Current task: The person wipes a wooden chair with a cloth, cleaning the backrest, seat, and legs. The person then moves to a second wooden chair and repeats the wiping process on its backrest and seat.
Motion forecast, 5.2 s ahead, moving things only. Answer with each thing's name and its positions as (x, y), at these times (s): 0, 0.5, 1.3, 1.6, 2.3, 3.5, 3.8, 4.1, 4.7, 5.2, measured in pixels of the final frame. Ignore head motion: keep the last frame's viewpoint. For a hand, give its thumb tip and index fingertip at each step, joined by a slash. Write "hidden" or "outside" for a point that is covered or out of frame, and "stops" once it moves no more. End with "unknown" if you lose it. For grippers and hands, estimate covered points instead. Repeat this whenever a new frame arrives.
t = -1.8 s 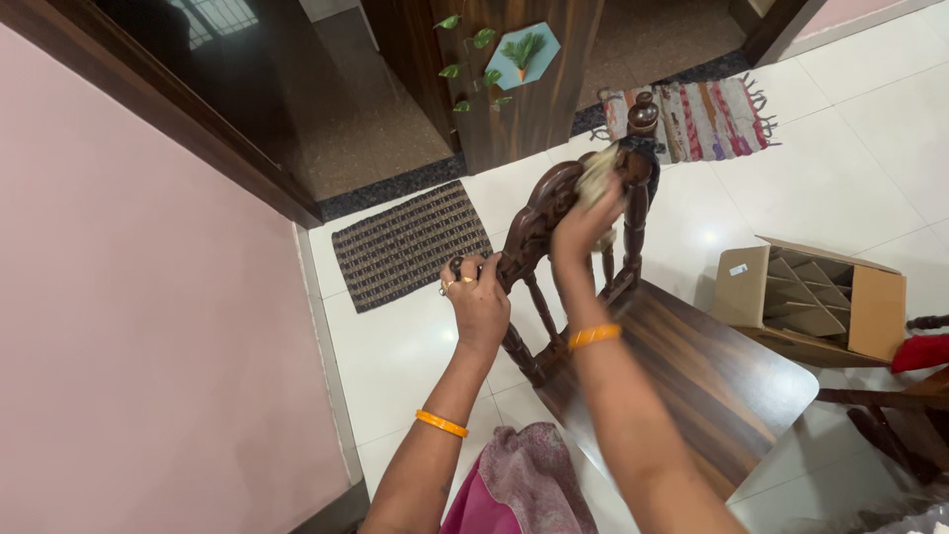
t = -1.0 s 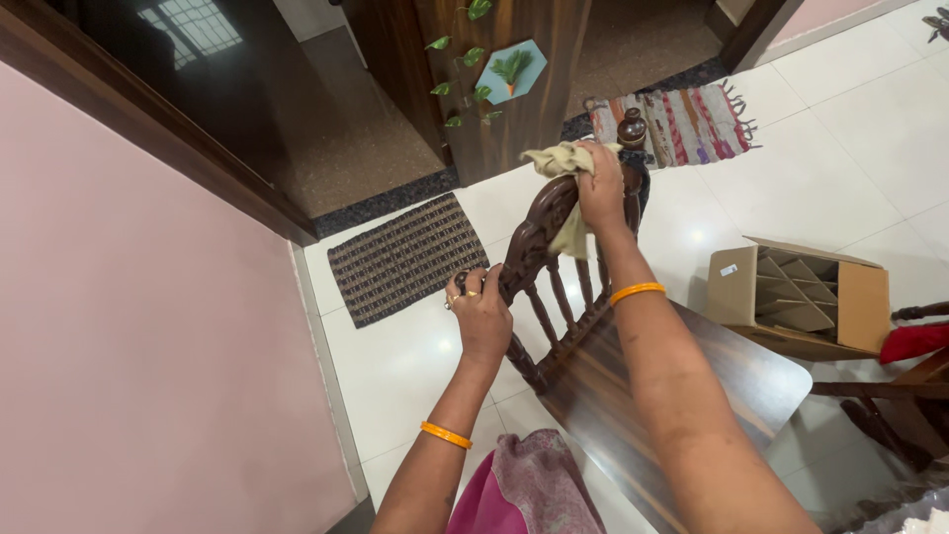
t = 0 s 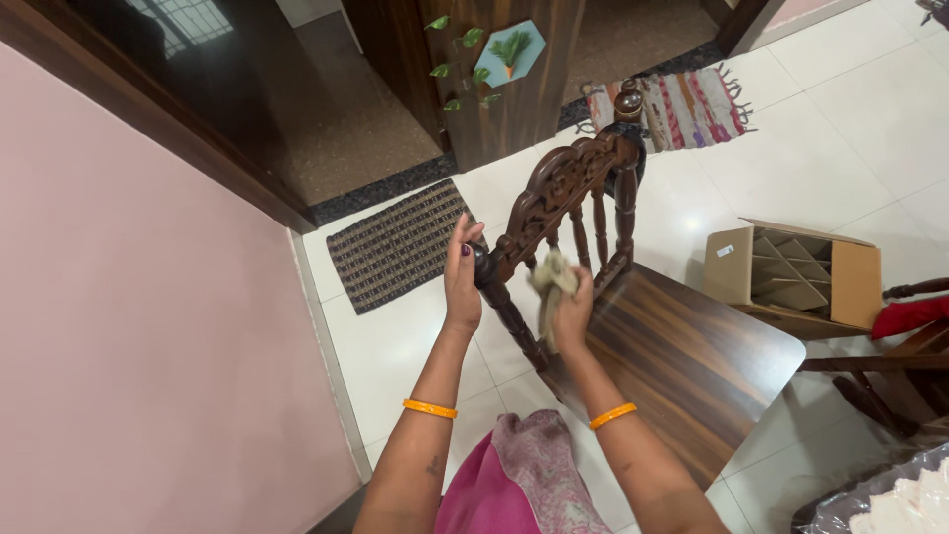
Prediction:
beige cloth: (553, 282) (543, 267) (593, 202) (592, 146) (605, 85) (533, 214) (543, 214) (541, 214) (520, 222) (521, 302)
left hand: (465, 245)/(466, 215) (488, 269)/(494, 231) (482, 266)/(494, 238) (482, 270)/(495, 243) (473, 246)/(486, 224) (496, 198)/(503, 180) (502, 191)/(507, 176) (518, 195)/(516, 174) (501, 202)/(510, 166) (499, 186)/(508, 161)
right hand: (563, 282)/(567, 267) (544, 280)/(542, 268) (584, 217)/(600, 205) (588, 173)/(595, 144) (625, 110)/(606, 85) (524, 245)/(516, 226) (547, 237)/(545, 220) (498, 246)/(506, 217) (483, 264)/(493, 232) (525, 326)/(513, 313)

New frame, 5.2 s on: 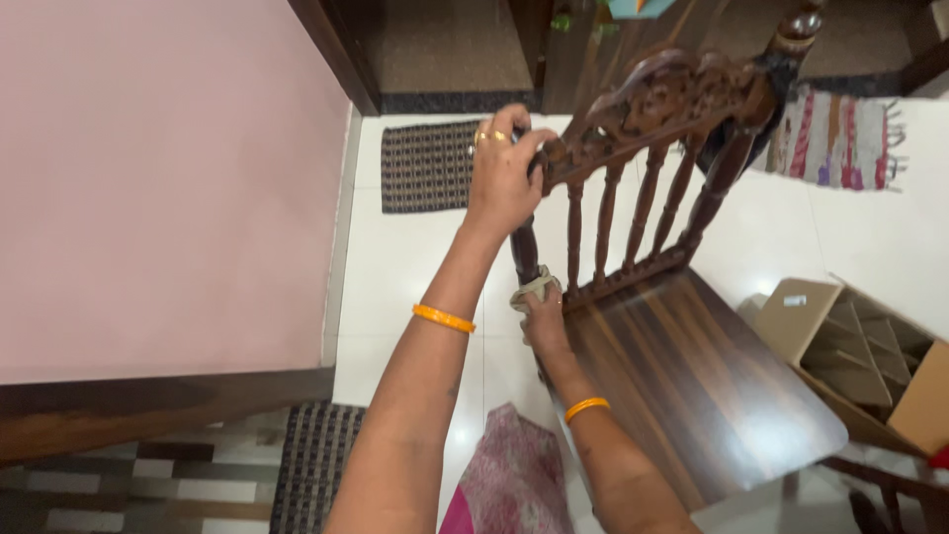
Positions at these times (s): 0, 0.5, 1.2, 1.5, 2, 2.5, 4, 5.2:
beige cloth: (535, 291) (606, 201) (599, 281) (615, 163) (604, 240) (601, 259) (630, 269) (667, 252)
left hand: (534, 166)/(550, 139) (532, 173)/(551, 147) (534, 175)/(547, 152) (533, 173)/(546, 150) (550, 169)/(536, 129) (575, 194)/(545, 175) (569, 195)/(616, 143) (572, 191)/(604, 145)
right hand: (534, 317)/(524, 301) (558, 225)/(576, 205) (598, 289)/(590, 271) (592, 195)/(611, 170) (595, 259)/(594, 240) (595, 275)/(596, 264) (631, 284)/(620, 269) (664, 254)/(674, 237)

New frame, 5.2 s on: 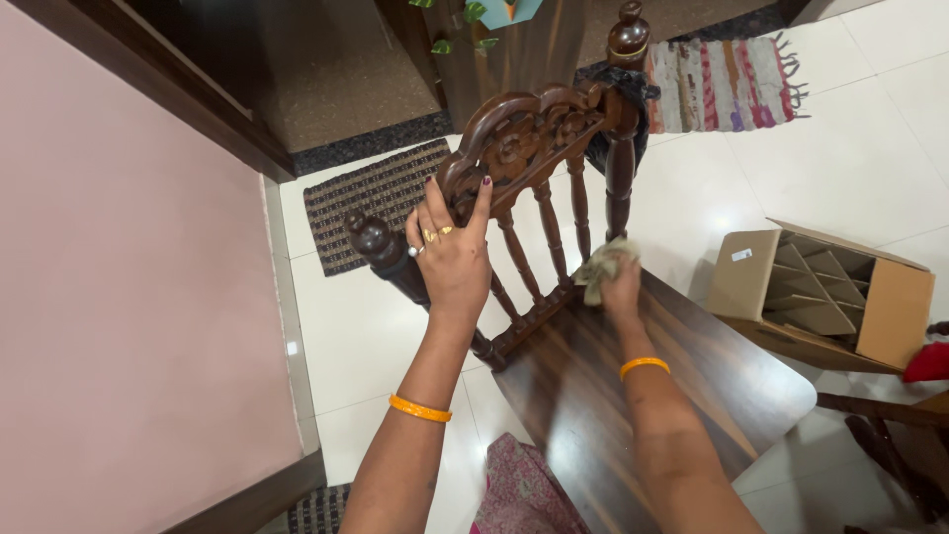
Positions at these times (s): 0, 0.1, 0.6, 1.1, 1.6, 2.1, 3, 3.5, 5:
beige cloth: (603, 267) (629, 219) (621, 184) (611, 272) (609, 257) (585, 283) (552, 294) (528, 312) (558, 231)
left hand: (465, 226)/(483, 183) (470, 227)/(485, 183) (475, 222)/(485, 182) (482, 214)/(494, 177) (480, 211)/(495, 173) (483, 204)/(505, 167) (472, 195)/(503, 154) (464, 192)/(499, 145) (482, 195)/(470, 139)
right hand: (601, 269)/(607, 252) (609, 229)/(626, 218) (598, 203)/(612, 181) (595, 280)/(615, 257) (588, 273)/(592, 256) (571, 293)/(583, 266) (535, 311)/(548, 289) (523, 326)/(526, 307) (556, 252)/(560, 234)

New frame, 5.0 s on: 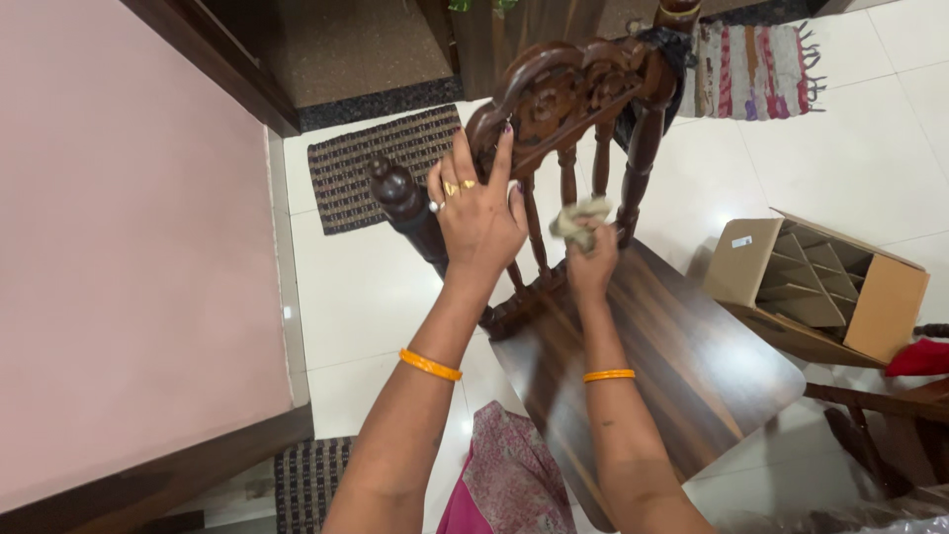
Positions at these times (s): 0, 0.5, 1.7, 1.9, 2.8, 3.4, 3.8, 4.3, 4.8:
beige cloth: (580, 223) (574, 236) (648, 204) (594, 273) (612, 294) (708, 323) (705, 339) (624, 354) (821, 281)
left hand: (514, 187)/(505, 129) (511, 187)/(508, 123) (513, 189)/(522, 124) (511, 184)/(524, 120) (509, 142)/(540, 88) (547, 136)/(596, 86) (580, 242)/(620, 211) (576, 228)/(604, 194) (576, 242)/(599, 208)
right hand: (577, 244)/(582, 225) (567, 257)/(575, 226) (635, 229)/(647, 206) (588, 287)/(596, 265) (579, 334)/(591, 306) (672, 342)/(693, 320) (689, 357)/(706, 335) (625, 381)/(624, 357) (792, 284)/(828, 272)

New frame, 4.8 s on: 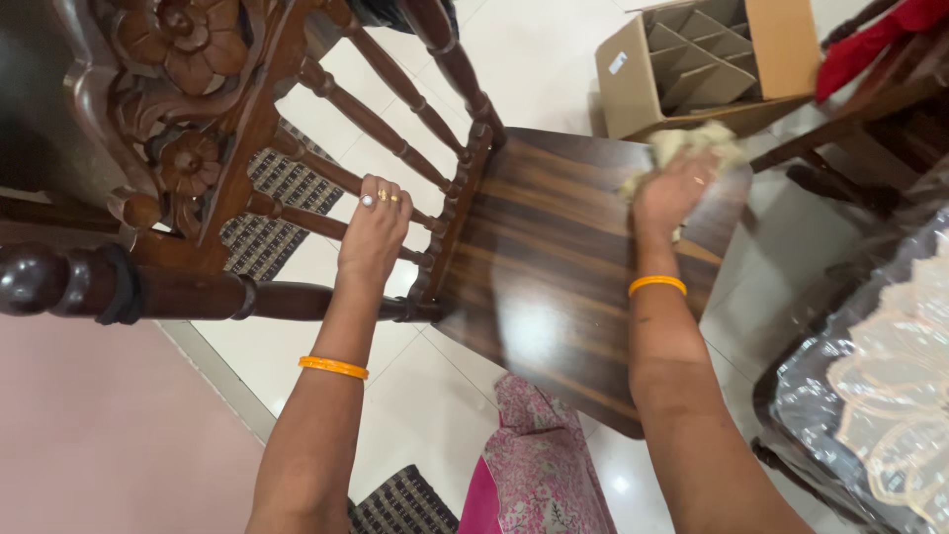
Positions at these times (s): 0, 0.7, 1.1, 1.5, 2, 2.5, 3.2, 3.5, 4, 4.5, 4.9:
beige cloth: (687, 156) (469, 280) (481, 276) (665, 187) (665, 308) (492, 343) (510, 376) (592, 282) (627, 180) (478, 301) (591, 164)
left hand: (389, 229)/(395, 185) (405, 230)/(409, 190) (418, 235)/(431, 193) (421, 243)/(431, 202) (358, 231)/(366, 189) (354, 228)/(363, 185) (366, 238)/(373, 198) (364, 242)/(375, 197) (410, 246)/(417, 205) (409, 243)/(413, 202) (401, 243)/(401, 202)
right hand: (660, 171)/(690, 143) (467, 303)/(459, 280) (491, 294)/(479, 275) (650, 206)/(664, 180) (653, 330)/(675, 295) (473, 386)/(474, 359) (492, 404)/(493, 373) (585, 299)/(590, 271) (592, 202)/(612, 168) (470, 329)/(459, 305) (589, 189)/(583, 156)

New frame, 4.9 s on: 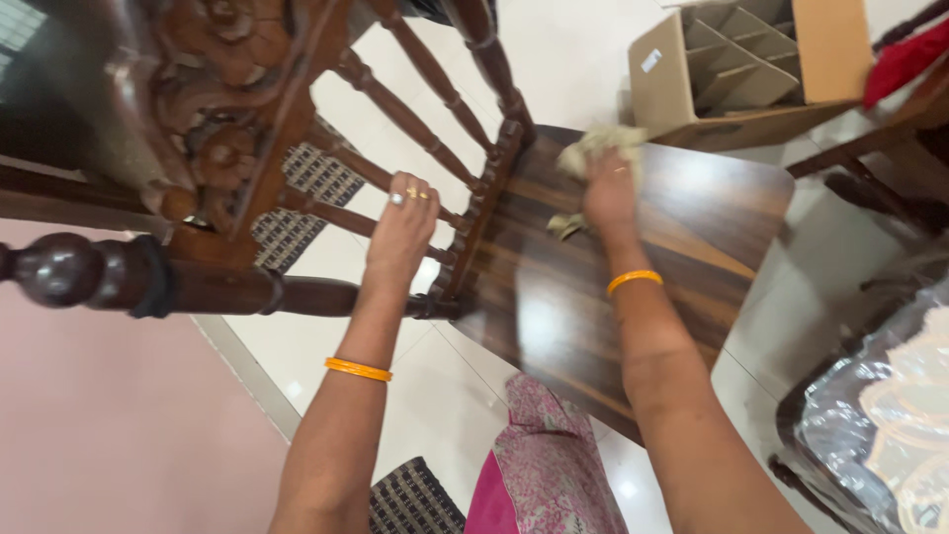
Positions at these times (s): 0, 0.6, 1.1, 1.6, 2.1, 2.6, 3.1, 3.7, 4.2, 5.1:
beige cloth: (601, 154) (652, 360) (561, 249) (649, 171) (473, 312) (562, 252) (342, 145) (383, 222) (388, 323) (395, 329)
left hand: (419, 220)/(420, 182) (413, 232)/(415, 195) (425, 234)/(430, 197) (452, 225)/(456, 186) (410, 242)/(412, 205) (414, 273)/(411, 238) (422, 291)/(434, 258) (410, 360)/(410, 327) (248, 436)/(137, 393) outside/(236, 448)
right hand: (598, 179)/(593, 147) (637, 378)/(659, 345) (558, 274)/(560, 250) (615, 193)/(642, 160) (478, 367)/(468, 322) (561, 270)/(564, 241) (347, 195)/(362, 148) (367, 236)/(368, 202) (397, 354)/(398, 313) (357, 358)/(384, 311)

